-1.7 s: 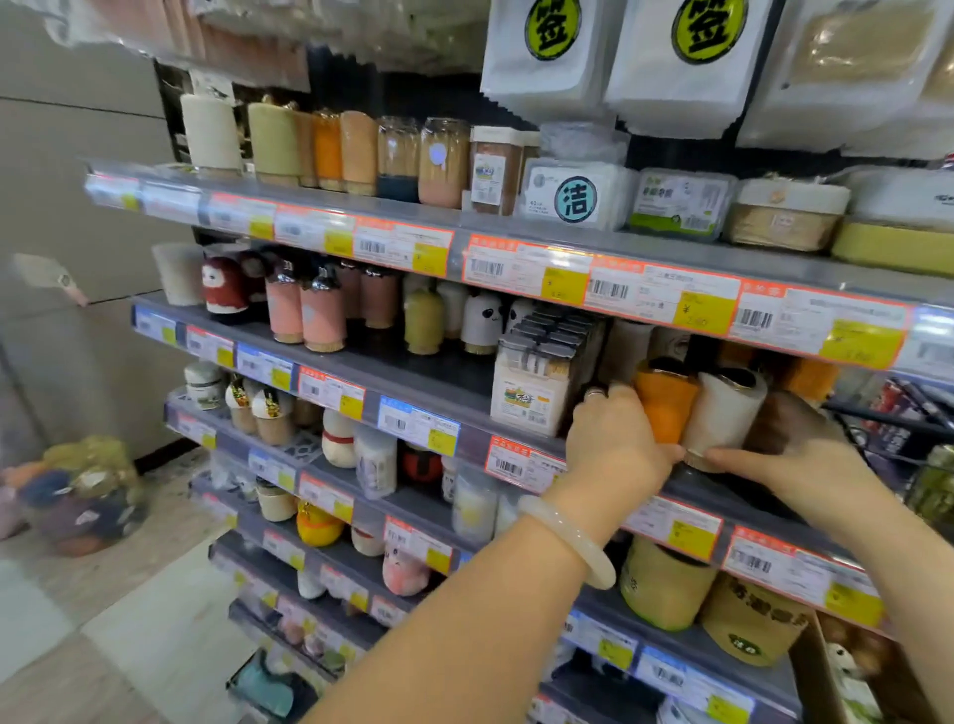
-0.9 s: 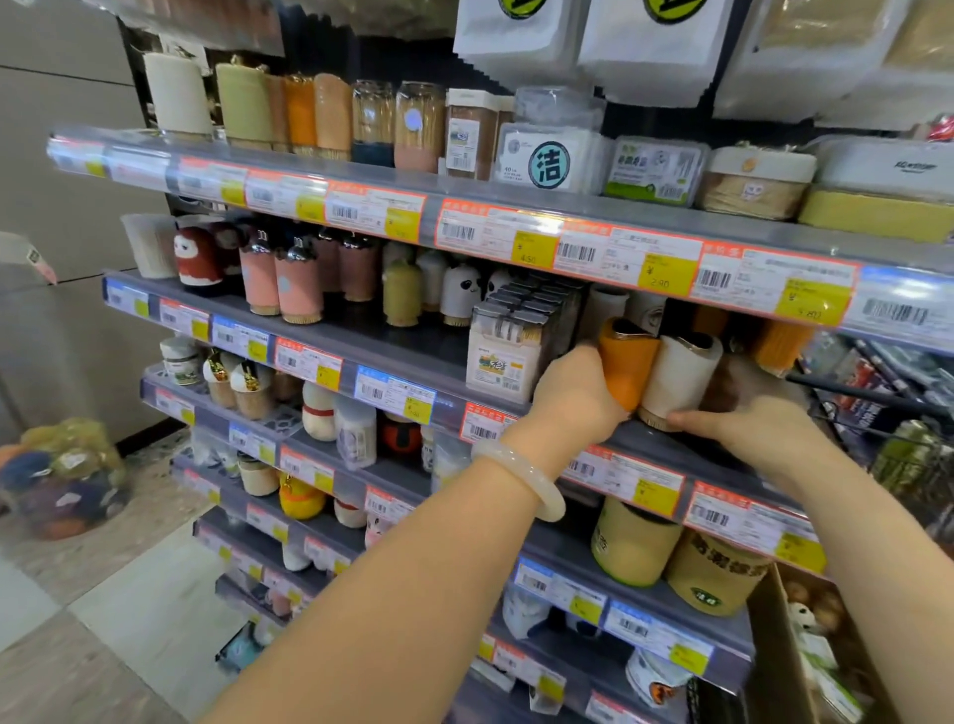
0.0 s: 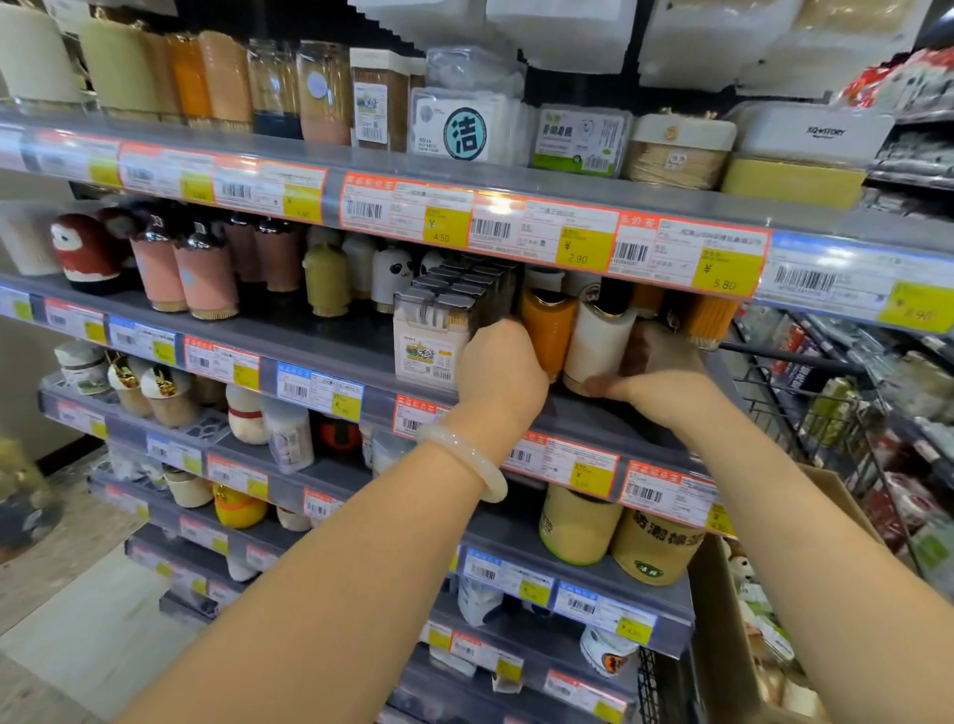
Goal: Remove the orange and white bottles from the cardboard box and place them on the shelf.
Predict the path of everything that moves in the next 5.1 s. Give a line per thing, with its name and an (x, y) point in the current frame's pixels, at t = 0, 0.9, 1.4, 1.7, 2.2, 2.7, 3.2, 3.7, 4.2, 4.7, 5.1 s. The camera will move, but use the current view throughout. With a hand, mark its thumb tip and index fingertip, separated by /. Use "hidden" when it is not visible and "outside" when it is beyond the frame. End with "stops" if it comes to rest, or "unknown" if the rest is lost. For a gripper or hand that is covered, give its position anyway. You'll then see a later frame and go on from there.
orange ribbed toothpick bottle: (549, 328) (542, 317) (546, 318) (533, 316) (511, 311) (511, 311) (516, 309) (522, 306) (528, 303) (447, 326) outside
white ribbed toothpick bottle: (598, 345) (590, 345) (587, 351) (578, 356) (530, 352) (510, 344) (511, 344) (491, 344) (511, 338) (397, 390) outside
right hand: (574, 385)/(602, 334) (560, 382)/(591, 335) (570, 398)/(601, 343) (561, 404)/(594, 350) (544, 405)/(548, 365) (514, 401)/(532, 353) (500, 406)/(527, 367) (574, 393)/(575, 327) (540, 380)/(521, 317) (460, 462)/(483, 339) outside/(62, 61)

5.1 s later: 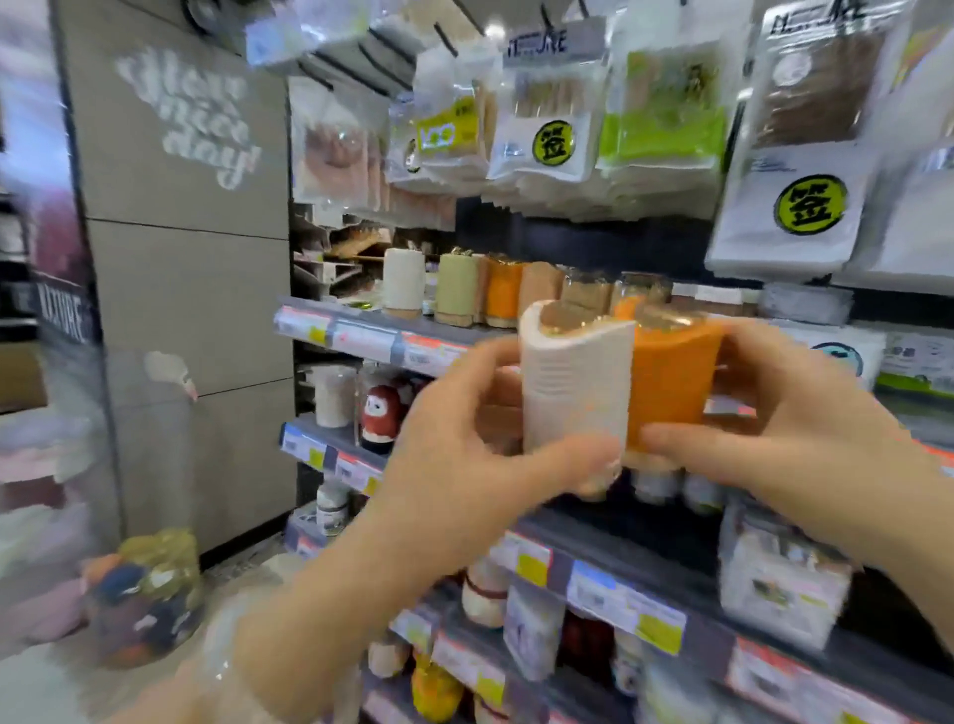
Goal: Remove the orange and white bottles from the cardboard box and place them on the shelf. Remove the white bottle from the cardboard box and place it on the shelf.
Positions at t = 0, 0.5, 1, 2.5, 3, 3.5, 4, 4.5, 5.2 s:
orange ribbed toothpick bottle: (671, 376) (500, 296) (500, 293) (497, 295) (503, 297) (501, 301) (501, 301) hidden hidden
white ribbed toothpick bottle: (575, 394) (436, 285) (451, 286) (539, 305) (542, 306) (536, 291) (536, 291) hidden hidden
left hand: (615, 462)/(579, 361) (445, 291)/(434, 268) (459, 294)/(448, 267) (495, 299)/(471, 287) (494, 305)/(473, 299) (545, 309)/(553, 270) outside unknown
right hand: (622, 461)/(638, 358) (482, 318)/(494, 289) (472, 312)/(498, 296) (516, 315)/(539, 302) (519, 319)/(546, 311) (558, 329)/(570, 301) outside unknown

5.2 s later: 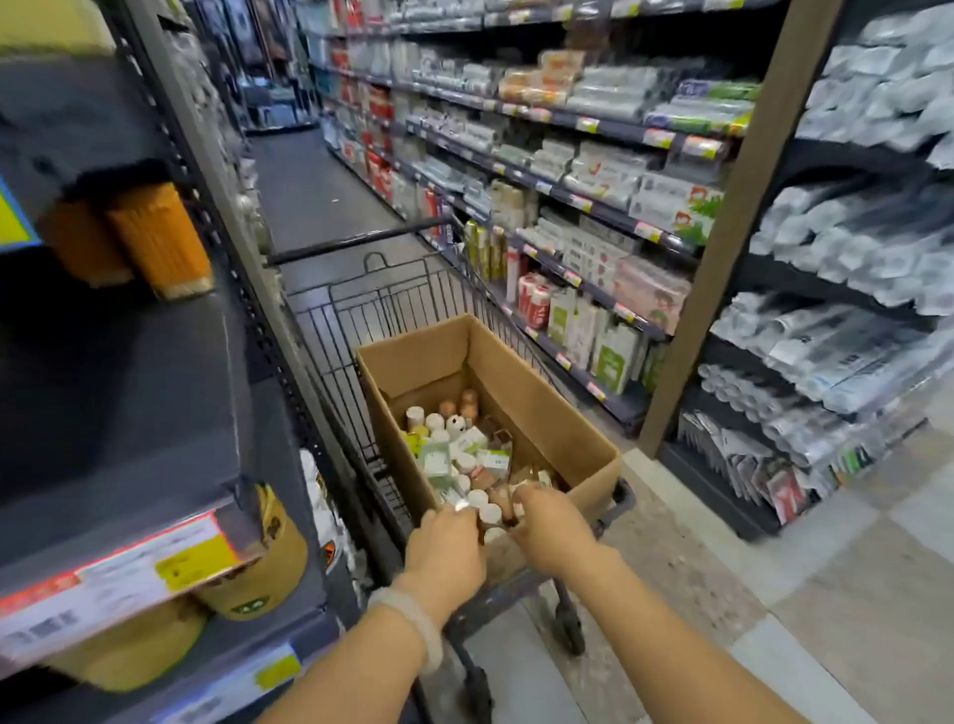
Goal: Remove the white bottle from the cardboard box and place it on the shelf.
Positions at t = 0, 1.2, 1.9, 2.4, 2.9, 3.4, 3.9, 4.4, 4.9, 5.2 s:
white ribbed toothpick bottle: hidden (535, 519) (524, 512) (482, 493) (483, 501) (477, 479) (521, 451) (542, 615) hidden hidden
white ribbed toothpick bottle: hidden (516, 488) (516, 488) (511, 490) (514, 510) (504, 453) (550, 422) (601, 533) hidden hidden
left hand: (483, 541)/(473, 525) (488, 517)/(476, 519) (506, 521)/(489, 515) (499, 494)/(469, 493) (501, 500)/(470, 500) (502, 481)/(470, 483) (551, 465)/(509, 448) (595, 621)/(525, 605) unknown
right hand: (513, 521)/(511, 499) (533, 522)/(536, 509) (518, 508)/(533, 501) (499, 481)/(505, 477) (512, 514)/(511, 486) (503, 468)/(498, 436) (551, 444)/(535, 400) (603, 577)/(555, 488) unknown

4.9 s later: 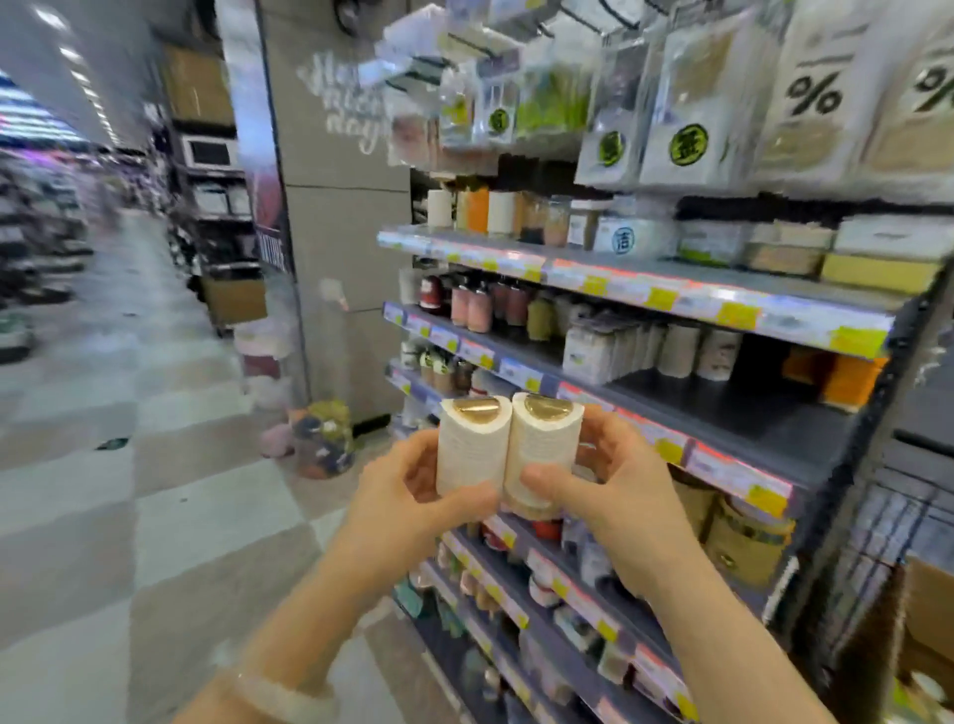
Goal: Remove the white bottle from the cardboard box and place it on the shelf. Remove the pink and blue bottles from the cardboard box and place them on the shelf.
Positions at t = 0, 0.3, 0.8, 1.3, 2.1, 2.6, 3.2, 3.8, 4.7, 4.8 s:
white ribbed toothpick bottle: (473, 449) (380, 341) (428, 229) (456, 188) (462, 214) (467, 216) (455, 212) hidden hidden hidden
white ribbed toothpick bottle: (543, 451) (438, 345) (471, 229) (495, 189) (500, 224) (505, 225) (511, 222) (511, 222) hidden hidden
left hand: (497, 499)/(477, 441) (400, 377)/(383, 331) (439, 246)/(436, 222) (465, 200)/(466, 187) (468, 229)/(470, 211) (468, 228)/(479, 213) (468, 257)/(478, 236) (508, 518)/(537, 507) outside outside
right hand: (521, 475)/(546, 414) (421, 360)/(444, 308) (454, 233)/(473, 199) (475, 191)/(497, 166) (477, 220)/(500, 201) (479, 226)/(499, 206) (480, 249)/(488, 224) (524, 540)/(554, 528) outside outside

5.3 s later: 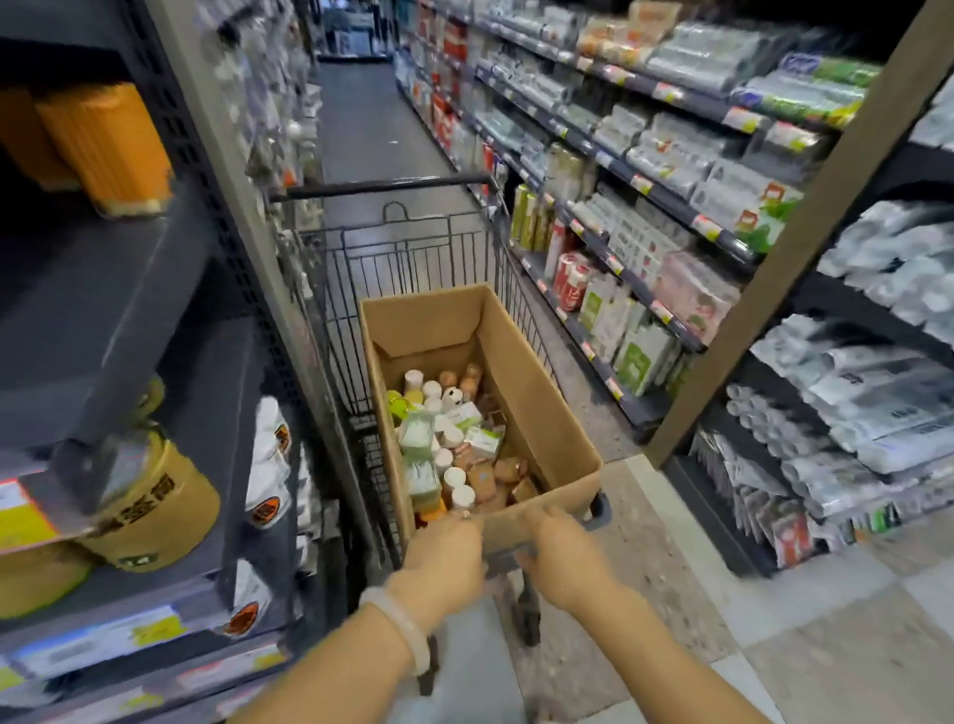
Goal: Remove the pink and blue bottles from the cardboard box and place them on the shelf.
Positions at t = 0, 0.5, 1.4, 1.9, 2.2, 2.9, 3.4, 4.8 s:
clear pink toothpick jar with blue sticker: (481, 481) (481, 481) (480, 475) (477, 460) (461, 458) (452, 472) (447, 442) hidden
clear pink toothpick jar with blue sticker: (465, 458) (465, 458) (465, 458) (465, 458) (465, 458) (472, 474) (471, 420) hidden
left hand: (485, 555)/(479, 523) (494, 482)/(481, 472) (477, 480)/(471, 478) (474, 477)/(461, 474) (475, 463)/(459, 459) (465, 473)/(448, 469) (463, 445)/(448, 440) unknown
right hand: (520, 546)/(519, 516) (522, 468)/(506, 448) (477, 480)/(481, 462) (477, 457)/(471, 447) (464, 443)/(466, 442) (472, 478)/(473, 462) (467, 423)/(464, 410) unknown

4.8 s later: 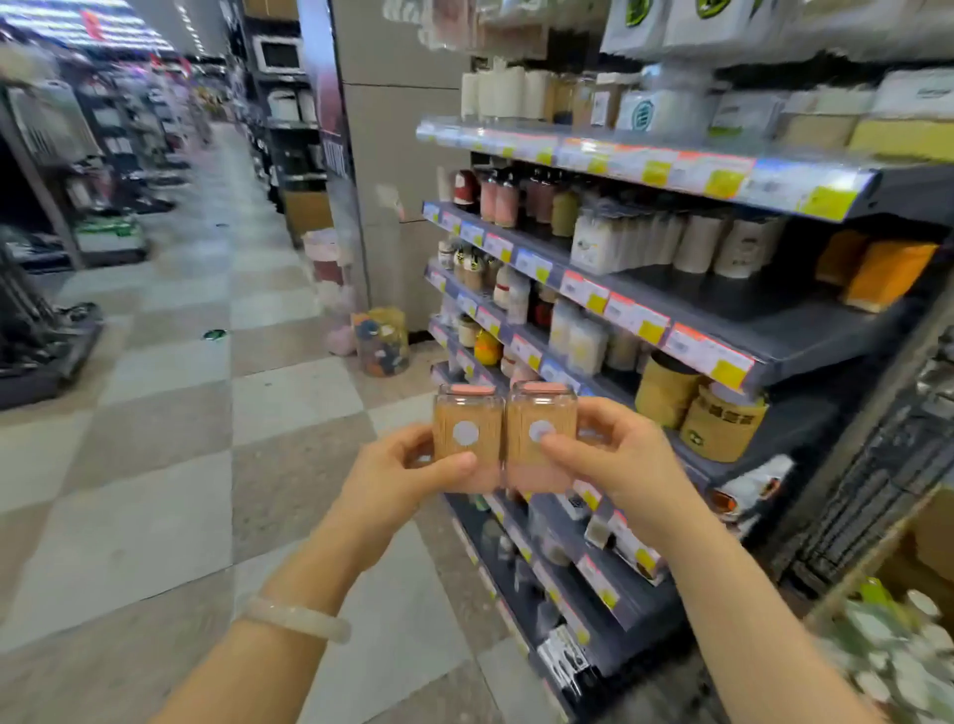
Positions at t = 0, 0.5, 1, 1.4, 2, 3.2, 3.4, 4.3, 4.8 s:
clear pink toothpick jar with blue sticker: (468, 437) (344, 305) (414, 192) (475, 154) (492, 113) (486, 107) (495, 87) (575, 104) (585, 106)
clear pink toothpick jar with blue sticker: (541, 436) (407, 300) (456, 188) (506, 150) (550, 86) (561, 88) (559, 89) (549, 93) (563, 96)
left hand: (483, 466)/(474, 433) (344, 322)/(354, 304) (416, 204)/(419, 190) (473, 162)/(479, 152) (489, 117)/(497, 112) (483, 114)/(491, 103) (496, 93)/(498, 83) (550, 119)/(553, 128) (557, 121)/(575, 123)
right hand: (538, 439)/(541, 411) (401, 296)/(408, 279) (447, 180)/(457, 168) (493, 142)/(510, 134) (536, 77)/(555, 69) (555, 96)/(567, 108) (497, 56)/(514, 70) (580, 109)/(580, 115) (594, 110)/(589, 114)

